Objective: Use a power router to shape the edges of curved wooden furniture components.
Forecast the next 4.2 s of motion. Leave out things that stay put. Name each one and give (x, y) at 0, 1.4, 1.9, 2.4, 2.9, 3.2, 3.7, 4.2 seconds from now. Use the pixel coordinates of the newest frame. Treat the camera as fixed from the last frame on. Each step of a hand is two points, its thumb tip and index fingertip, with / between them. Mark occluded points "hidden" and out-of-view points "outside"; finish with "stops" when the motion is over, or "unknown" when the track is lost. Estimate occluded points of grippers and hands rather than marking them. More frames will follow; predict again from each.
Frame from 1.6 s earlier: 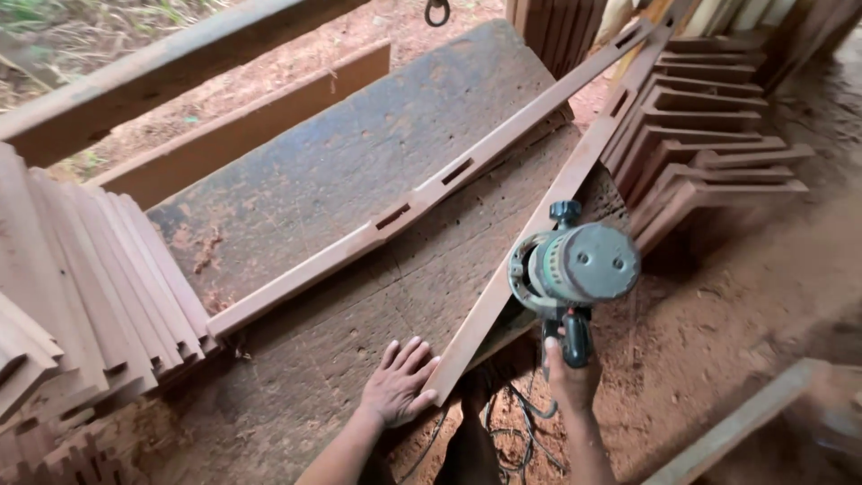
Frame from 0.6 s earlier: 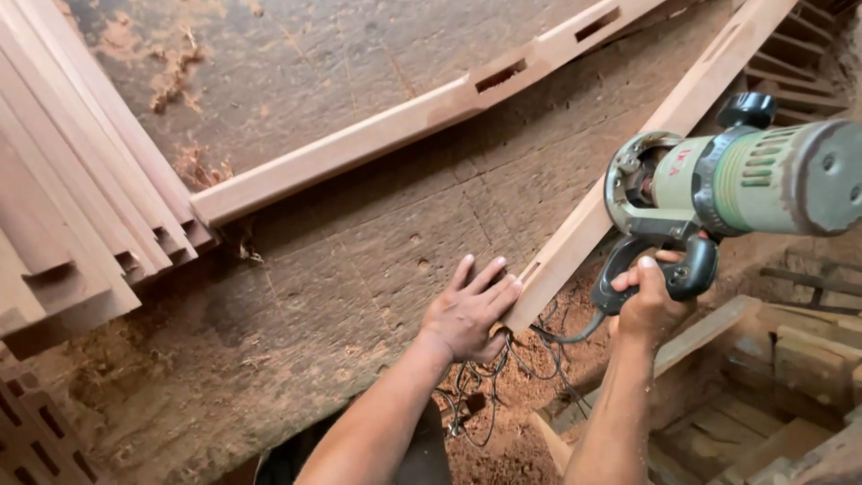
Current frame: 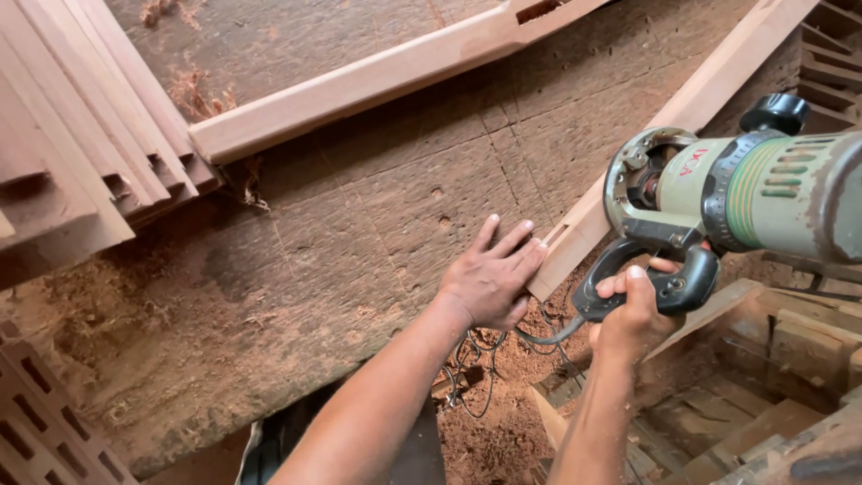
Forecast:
green power router: (734, 195) (636, 298) (609, 316) (599, 319) (586, 322) (583, 322) (626, 285) (700, 236)
long curved wooden piece with mortise slots: (721, 74) (640, 118) (619, 146) (609, 161) (601, 173) (597, 176) (628, 138) (692, 87)
left hand: (523, 301)/(539, 246) (518, 278)/(535, 234) (512, 257)/(537, 233) (513, 252)/(524, 241) (514, 250)/(528, 235) (512, 251)/(531, 236) (507, 264)/(537, 244) (511, 271)/(539, 246)
right hand: (636, 269)/(655, 260) (537, 362)/(560, 348) (521, 380)/(541, 365) (511, 385)/(532, 374) (503, 389)/(522, 378) (503, 391)/(523, 380) (552, 362)/(571, 346) (608, 307)/(627, 297)

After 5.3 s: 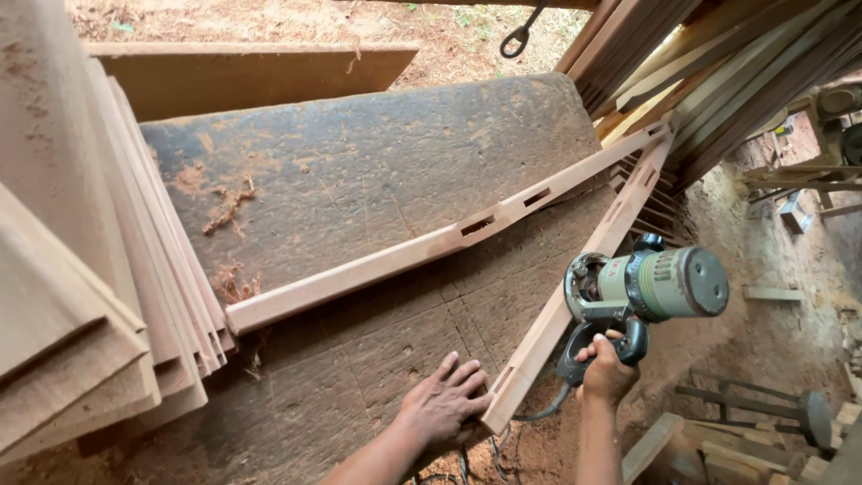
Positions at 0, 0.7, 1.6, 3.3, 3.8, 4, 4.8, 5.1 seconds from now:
green power router: (640, 286) (672, 263) (690, 246) hidden hidden (529, 367) (650, 349) (651, 333)
long curved wooden piece with mortise slots: (599, 249) (617, 271) (634, 261) hidden (568, 291) (568, 283) (593, 312) (576, 313)
left hand: (485, 430)/(491, 398) (474, 444)/(497, 405) (477, 419)/(498, 398) unknown
right hand: (599, 337)/(606, 331) (624, 307)/(631, 306) (636, 291)/(628, 292) unknown

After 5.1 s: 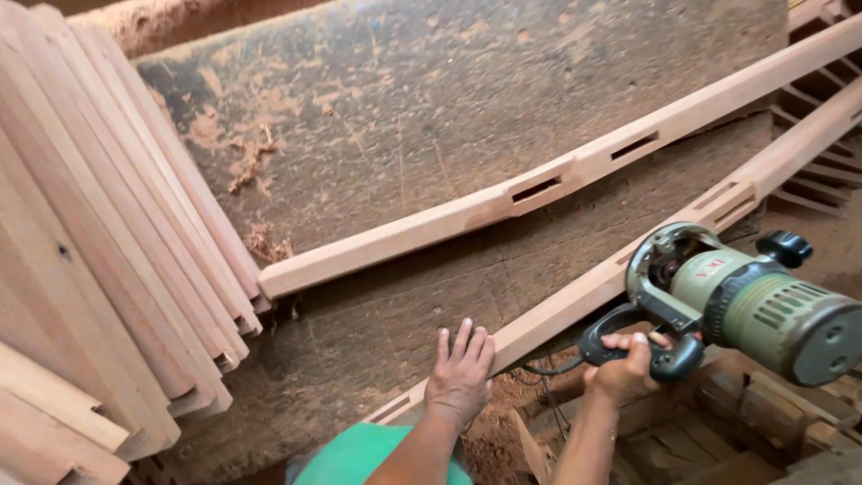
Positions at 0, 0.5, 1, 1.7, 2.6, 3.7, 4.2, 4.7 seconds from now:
green power router: (738, 302) (742, 284) (738, 269) (744, 266) (654, 343) (715, 346) (709, 312) (723, 300)
long curved wooden piece with mortise slots: (646, 253) (639, 252) (634, 246) (636, 244) (640, 250) (708, 261) (732, 229) (756, 221)
left hand: (489, 381)/(490, 336) (484, 370)/(486, 331) (485, 362)/(487, 329) (484, 361)/(489, 327) (493, 372)/(491, 326) (517, 376)/(508, 343) (504, 365)/(506, 334) unknown
right hand: (639, 337)/(655, 333) (656, 326)/(674, 318) (663, 315)/(683, 304) (669, 313)/(688, 305) (572, 382)/(589, 374) (673, 418)/(677, 405) (675, 378)/(679, 362) (687, 365)/(684, 345)

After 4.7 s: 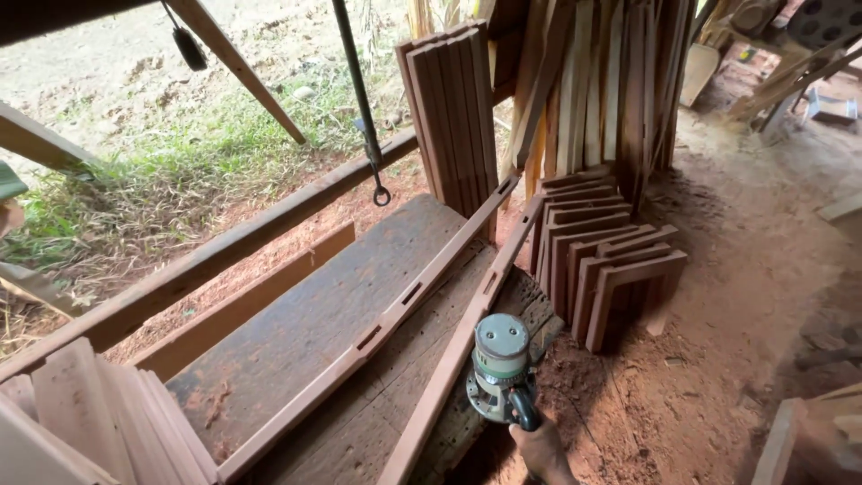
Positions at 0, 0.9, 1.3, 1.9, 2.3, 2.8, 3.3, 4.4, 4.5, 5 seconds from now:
green power router: (500, 366) (498, 373) (499, 393) (479, 386) (480, 379) (465, 379) (446, 396) (423, 470) (421, 471) outside
long curved wooden piece with mortise slots: (468, 317) (469, 297) (468, 302) (462, 322) (446, 328) (450, 329) (439, 348) (404, 373) (401, 375) (392, 410)
right hand: (514, 423)/(519, 414) (506, 439)/(509, 424) (504, 458)/(509, 450) (484, 454)/(492, 441) (480, 441)/(483, 436) (461, 442)/(465, 436) (431, 467)/(438, 458) outside outside outside

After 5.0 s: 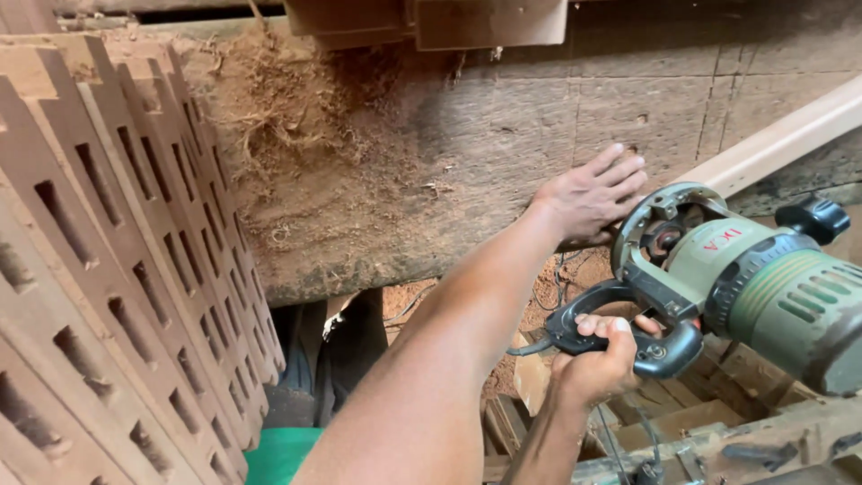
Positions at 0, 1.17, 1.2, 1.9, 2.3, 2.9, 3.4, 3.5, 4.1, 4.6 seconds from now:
green power router: (741, 283) (690, 293) (692, 293) (759, 285) (763, 251) (760, 218) (757, 218) (768, 217) outside outside
long curved wooden piece with mortise slots: (808, 128) (747, 143) (750, 142) outside outside outside outside outside outside outside
left hand: (613, 240)/(640, 190) (605, 212)/(635, 185) (605, 212)/(635, 185) (608, 241)/(636, 196) (588, 246)/(617, 203) (647, 270)/(657, 211) (643, 259)/(656, 227) (635, 260)/(646, 231) (586, 251)/(613, 210) (597, 261)/(628, 219)
right hand: (617, 325)/(643, 316) (578, 342)/(597, 335) (580, 343)/(600, 336) (630, 332)/(654, 324) (651, 307)/(666, 300) (666, 278)/(670, 271) (659, 270)/(678, 262) (670, 269)/(688, 262) (748, 243)/(757, 238) (805, 210)/(805, 202)

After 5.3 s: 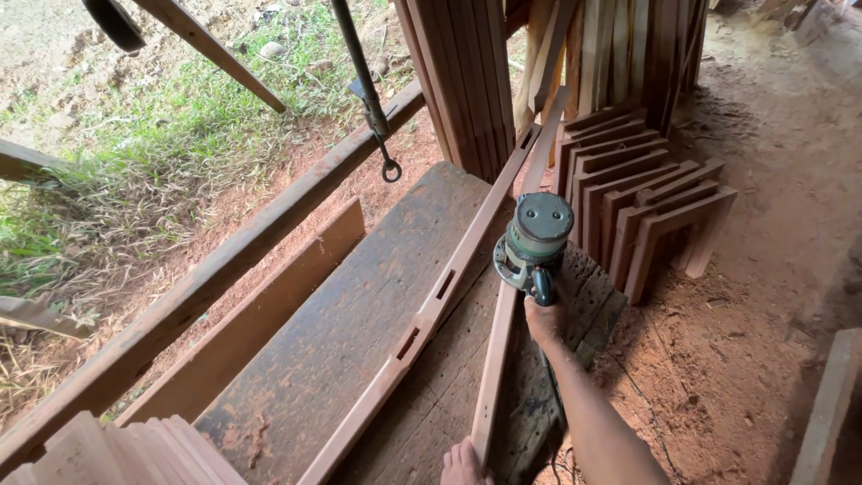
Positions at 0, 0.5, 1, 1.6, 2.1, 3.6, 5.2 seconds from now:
green power router: (535, 240) (545, 237) (529, 394) (491, 441) (518, 416) (557, 312) (578, 229)
long curved wooden piece with mortise slots: (515, 256) (522, 266) (516, 301) (507, 353) (519, 335) (526, 334) hidden
right hand: (530, 294)/(535, 287) (542, 292)/(545, 289) (525, 472)/(531, 457) outside outside/(509, 472) (531, 375)/(536, 370) (564, 283)/(570, 274)

